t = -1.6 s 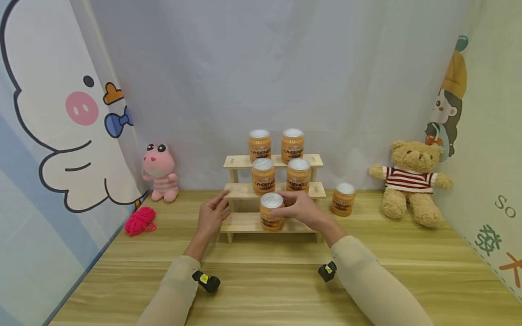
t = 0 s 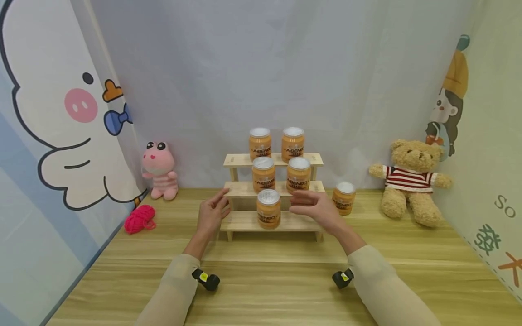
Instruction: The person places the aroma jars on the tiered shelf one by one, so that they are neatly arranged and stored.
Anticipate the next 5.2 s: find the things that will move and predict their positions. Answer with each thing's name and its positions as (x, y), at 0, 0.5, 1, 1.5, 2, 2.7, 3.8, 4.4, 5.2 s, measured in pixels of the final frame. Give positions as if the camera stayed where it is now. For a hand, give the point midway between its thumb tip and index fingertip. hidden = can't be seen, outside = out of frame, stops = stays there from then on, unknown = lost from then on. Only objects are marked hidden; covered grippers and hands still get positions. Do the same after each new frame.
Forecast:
orange aroma jar with white lid: (343, 198) (343, 198) (343, 198) (343, 198) (343, 198) (341, 197) (332, 205) (313, 211) (312, 209)
right hand: (286, 197) (314, 195) (341, 183) (347, 184) (338, 187) (334, 185) (327, 193) (307, 199) (307, 197)

